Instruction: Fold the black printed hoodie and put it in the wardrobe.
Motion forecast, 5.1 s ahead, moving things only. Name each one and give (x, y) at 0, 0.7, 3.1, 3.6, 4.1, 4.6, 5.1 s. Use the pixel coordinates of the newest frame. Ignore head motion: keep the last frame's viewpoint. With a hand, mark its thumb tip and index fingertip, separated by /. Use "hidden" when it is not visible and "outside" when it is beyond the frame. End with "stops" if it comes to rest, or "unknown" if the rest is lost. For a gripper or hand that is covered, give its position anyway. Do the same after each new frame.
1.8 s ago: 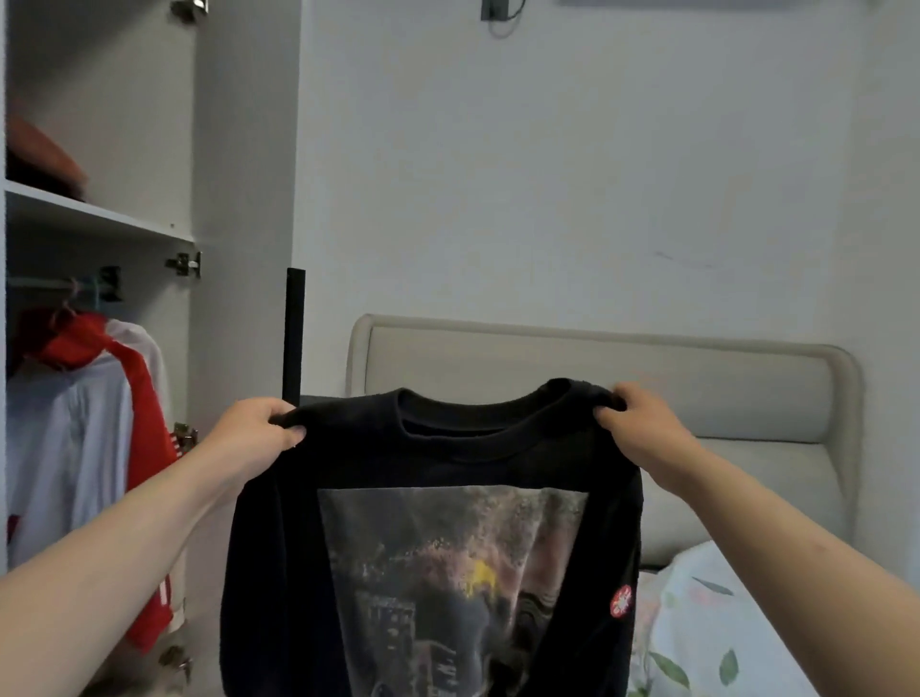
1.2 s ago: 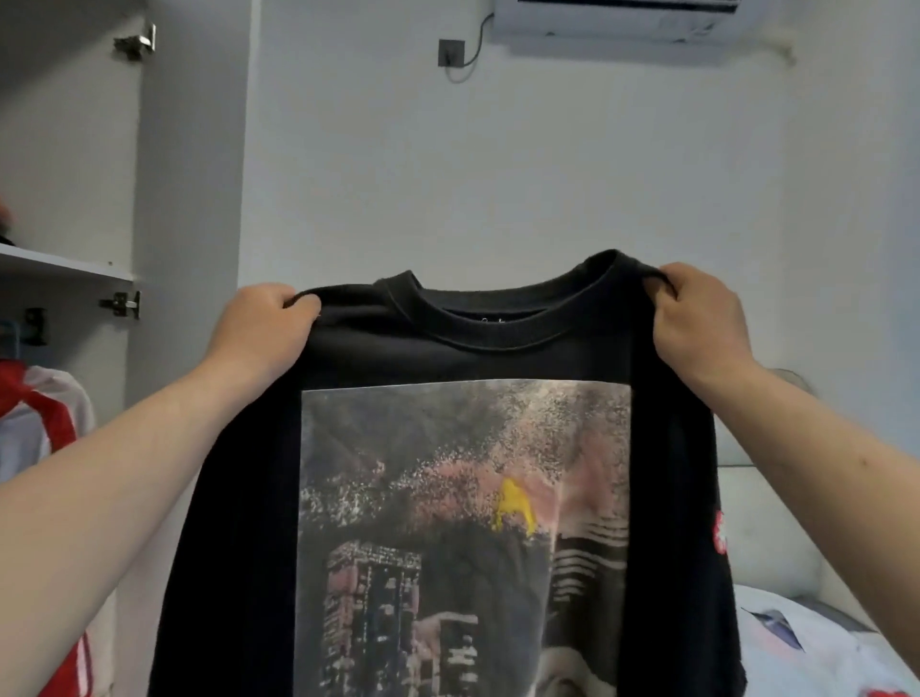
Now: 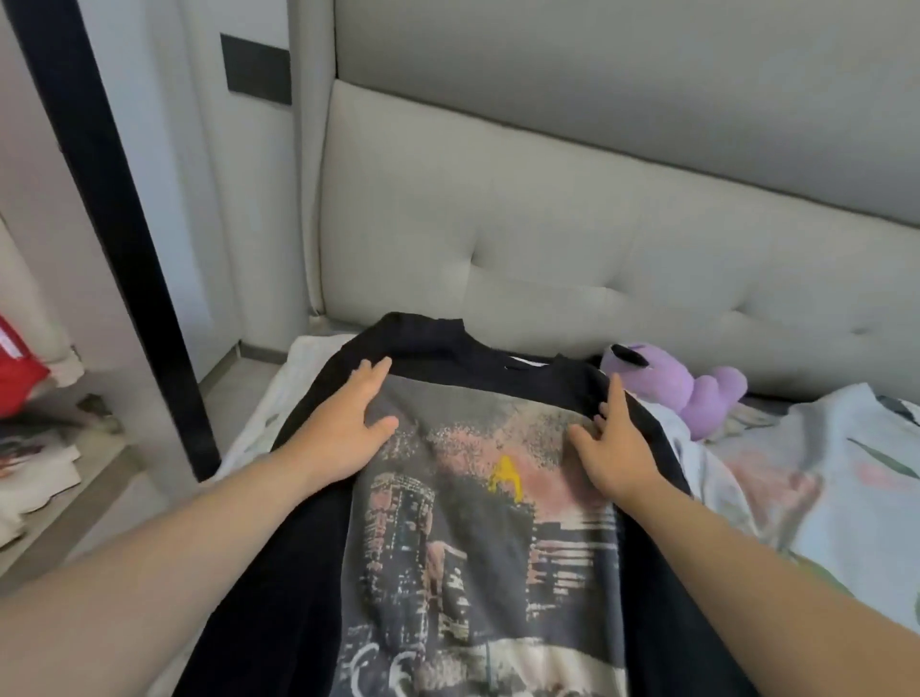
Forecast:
black printed sweatshirt: (482, 568) (497, 659) outside outside outside outside outside
left hand: (397, 418)/(386, 353) outside unknown
right hand: (571, 432)/(610, 380) outside outside outside outside outside outside

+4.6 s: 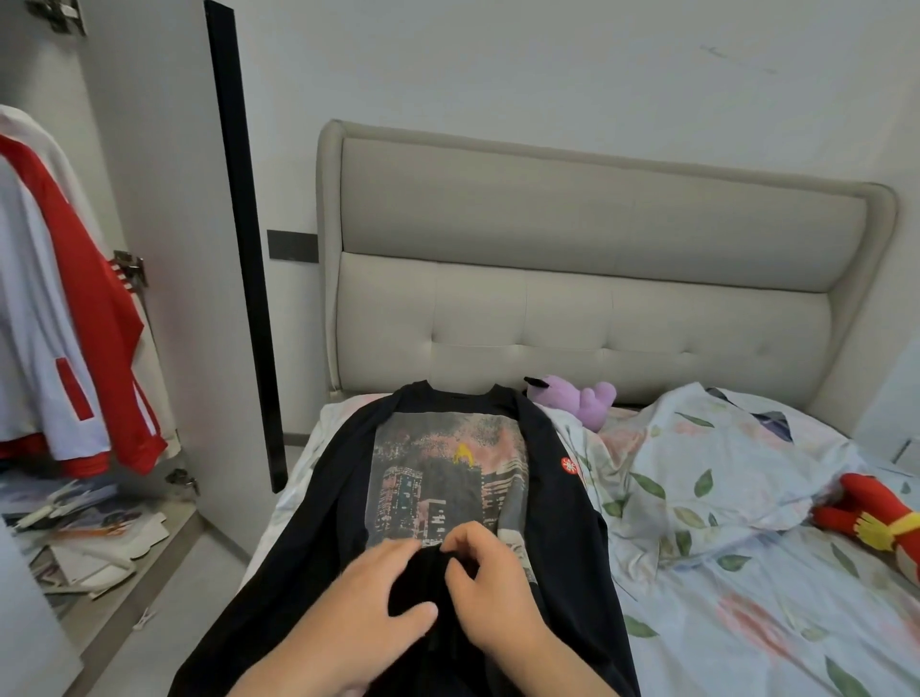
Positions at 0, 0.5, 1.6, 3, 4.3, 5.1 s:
black printed sweatshirt: (446, 510) (446, 509) (453, 528) (452, 533) (449, 521) (454, 516)
left hand: (440, 613)/(432, 530) (458, 596)/(432, 513) outside outside (374, 584)/(379, 577) (377, 435)/(363, 441)
right hand: (453, 566)/(441, 560) (450, 555)/(449, 552) outside (758, 641)/(756, 647) (559, 496)/(542, 487) (563, 444)/(558, 444)

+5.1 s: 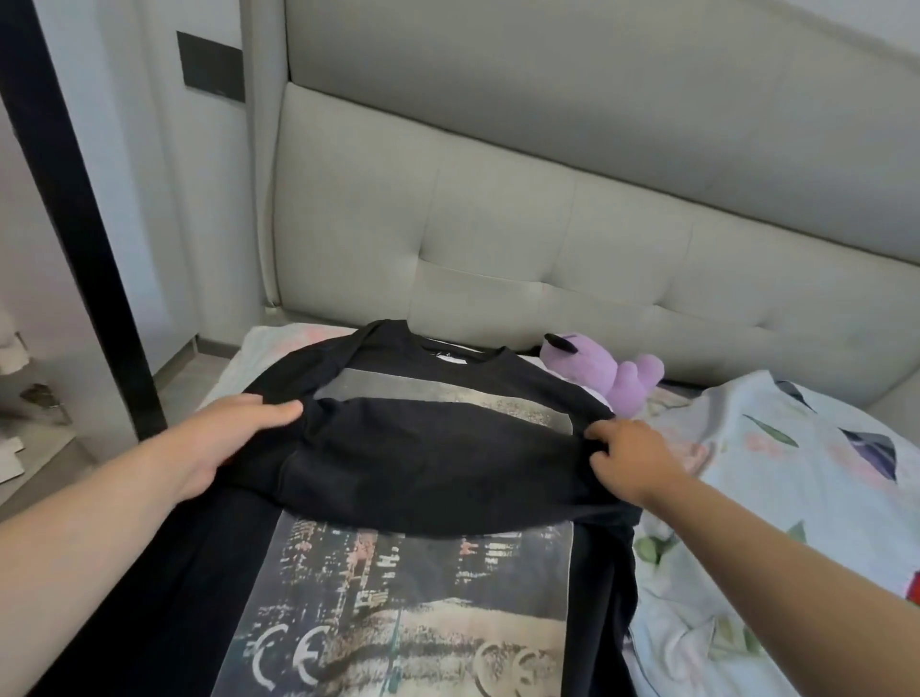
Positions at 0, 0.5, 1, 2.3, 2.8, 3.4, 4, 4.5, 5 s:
black printed sweatshirt: (417, 553) (414, 543) (417, 553) (432, 534) (408, 564) (420, 570) (426, 581) stops
left hand: (305, 410)/(285, 411) (288, 412)/(294, 387) (258, 469)/(267, 427) (438, 691)/(465, 594) unknown
right hand: (599, 456)/(588, 450) (565, 513)/(590, 505) (634, 558)/(630, 543) (753, 499)/(749, 507) (723, 546)/(717, 564) (670, 525)/(677, 558) (673, 569)/(642, 556) (679, 563)/(643, 537) (684, 570)/(642, 541)

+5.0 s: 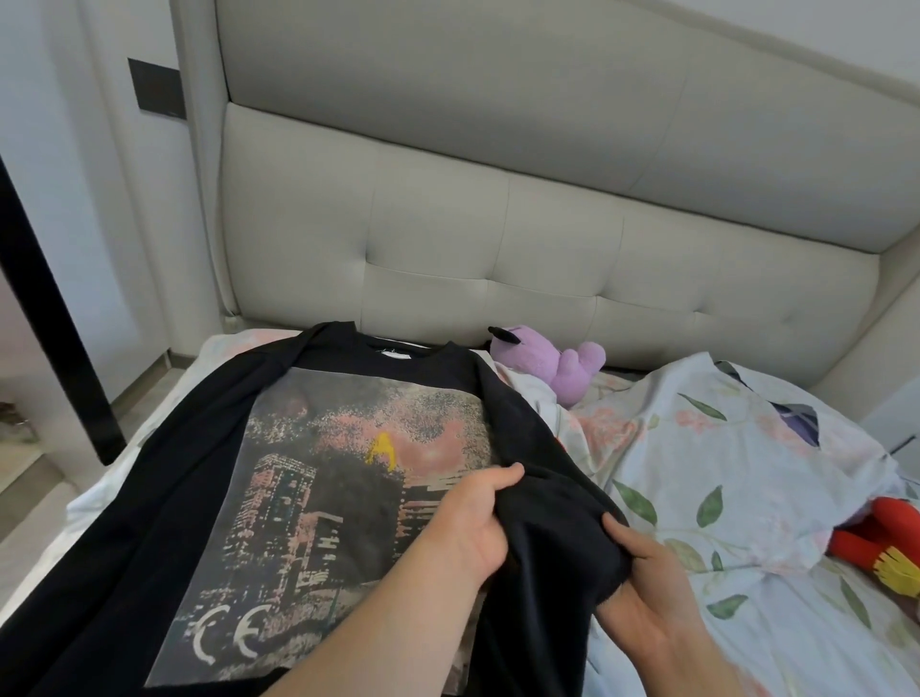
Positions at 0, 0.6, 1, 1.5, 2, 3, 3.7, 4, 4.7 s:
black printed sweatshirt: (352, 553) (359, 546) (360, 546) (361, 544) (361, 547) (358, 544) (360, 544) (361, 546) (363, 571)
left hand: (531, 478)/(541, 474) (499, 562)/(506, 507) (506, 524)/(521, 514) (521, 562)/(546, 526) (570, 563)/(584, 533) (556, 553)/(587, 513) (532, 550)/(532, 522) (525, 600)/(539, 572) (495, 673)/(494, 643)
right hand: (580, 526)/(552, 505) (526, 455)/(493, 459) (564, 470)/(511, 461) (536, 523)/(510, 558) (628, 498)/(596, 462) (526, 437)/(528, 459) (578, 491)/(571, 504) (585, 627)/(565, 621) (548, 590)/(528, 584)

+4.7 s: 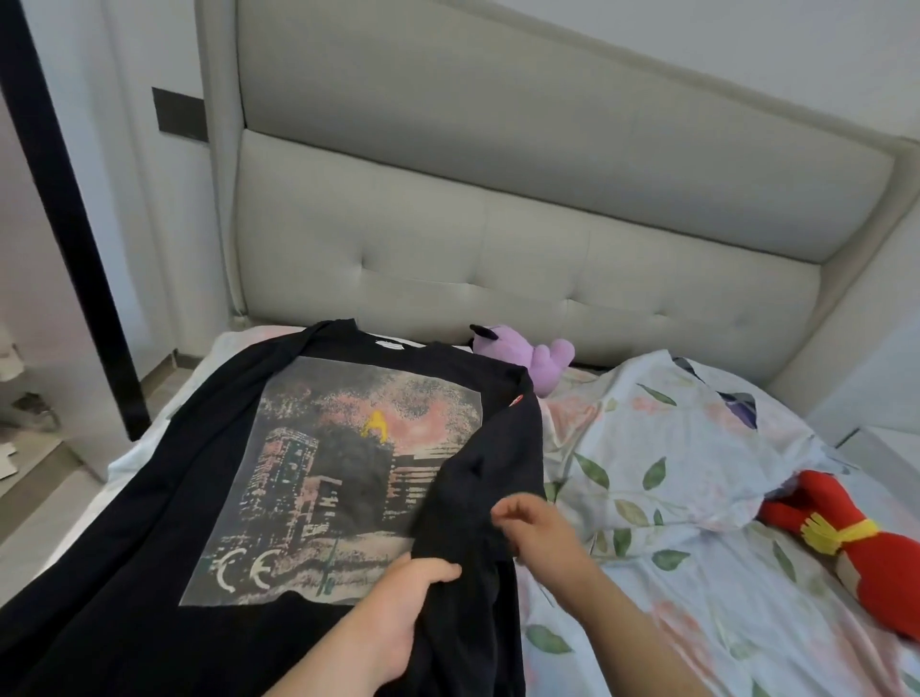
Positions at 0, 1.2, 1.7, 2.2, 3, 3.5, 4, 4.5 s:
black printed sweatshirt: (359, 510) (321, 537) (347, 512) (356, 491) (357, 480) (348, 490) (326, 484) (259, 492)
left hand: (464, 586)/(465, 569) (212, 610)/(232, 593) (220, 598)/(224, 582) (240, 372)/(244, 364) (238, 387)/(232, 397) (233, 378)/(234, 396) (121, 517)/(114, 528) (36, 610)/(76, 571)
right hand: (508, 526)/(492, 521) (405, 511)/(399, 509) (466, 452)/(454, 437) (511, 384)/(509, 389) (401, 410)/(410, 387) (349, 432)/(368, 401) (343, 429)/(364, 399) (64, 506)/(78, 525)

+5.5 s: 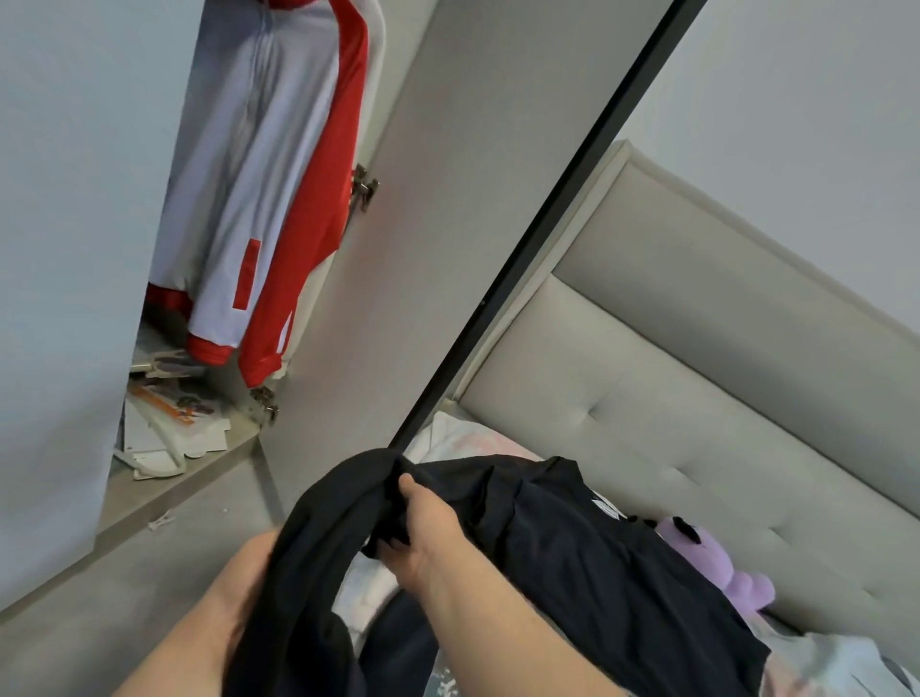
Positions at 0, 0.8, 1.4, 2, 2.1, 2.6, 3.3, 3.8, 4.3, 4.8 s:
black printed sweatshirt: (553, 611) (537, 607) (582, 655) (574, 638) (565, 629) (575, 633) (565, 650) stops
left hand: (310, 544)/(291, 605) (393, 528)/(385, 497) (420, 533)/(435, 519) (506, 512)/(522, 498) (496, 525)/(505, 533) (497, 440)/(495, 444) (525, 594)/(526, 518) (515, 598)/(519, 522) stops
right hand: (384, 482)/(384, 487) (398, 440)/(389, 433) (544, 604)/(520, 577) (646, 623)/(636, 598) (588, 652)/(591, 606) (632, 608)/(609, 598) outside/(632, 688) (736, 620)/(719, 636) outside/(741, 661) outside/(714, 649)

